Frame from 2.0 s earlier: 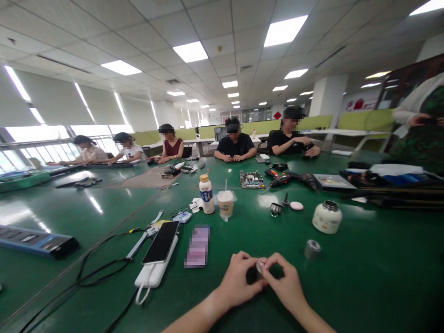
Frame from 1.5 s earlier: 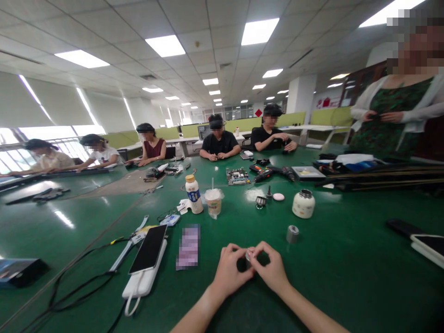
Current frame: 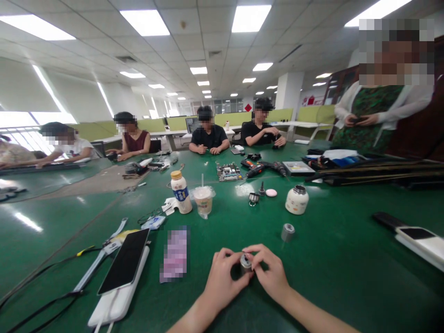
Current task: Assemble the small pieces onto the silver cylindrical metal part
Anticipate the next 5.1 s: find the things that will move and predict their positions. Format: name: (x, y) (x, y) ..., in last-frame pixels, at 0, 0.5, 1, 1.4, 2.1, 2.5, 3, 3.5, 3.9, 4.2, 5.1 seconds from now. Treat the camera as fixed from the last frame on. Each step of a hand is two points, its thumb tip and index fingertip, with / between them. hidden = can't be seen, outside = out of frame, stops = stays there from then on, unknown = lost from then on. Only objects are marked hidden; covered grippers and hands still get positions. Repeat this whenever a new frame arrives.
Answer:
right hand: (251, 257)/(252, 271) (251, 259)/(253, 273) (258, 254)/(253, 251) (246, 257)/(245, 254) (249, 248)/(250, 244) (247, 257)/(245, 258) (248, 257)/(247, 254) (259, 239)/(260, 239) (251, 249)/(251, 249) (247, 259)/(247, 260) (248, 252)/(247, 253)

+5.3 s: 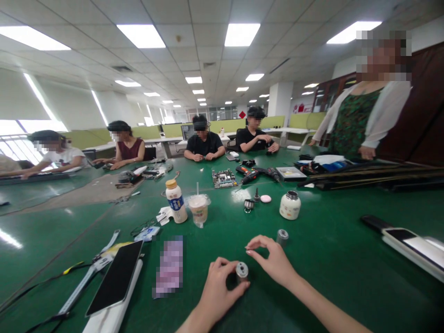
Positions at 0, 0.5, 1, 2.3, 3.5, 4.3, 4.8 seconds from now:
right hand: (249, 250)/(248, 249) (257, 254)/(253, 256) (251, 247)/(249, 248) (246, 265)/(241, 257) (244, 264)/(243, 268) (243, 265)/(242, 255) (250, 252)/(251, 252)

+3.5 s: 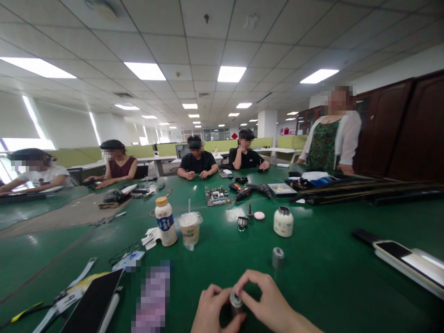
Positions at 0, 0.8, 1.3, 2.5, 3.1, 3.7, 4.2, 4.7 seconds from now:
left hand: (238, 317)/(240, 294) (239, 317)/(238, 299) (238, 317)/(238, 295) (240, 324)/(233, 280) (223, 274)/(225, 274) (225, 278)/(227, 279) (233, 294)/(237, 292) (229, 298)/(238, 281)
right hand: (237, 289)/(236, 295) (236, 291)/(235, 279) (244, 276)/(245, 276) (246, 284)/(245, 276) (234, 314)/(232, 295) (233, 315)/(232, 298) (232, 316)/(234, 302) (232, 316)/(234, 301)

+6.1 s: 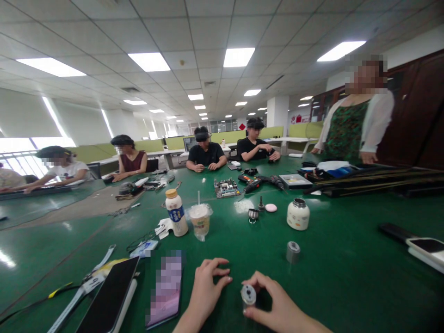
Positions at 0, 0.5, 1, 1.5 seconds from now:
left hand: (228, 280)/(228, 263) (248, 295)/(249, 277) (246, 301)/(249, 269) (247, 292)/(248, 269)

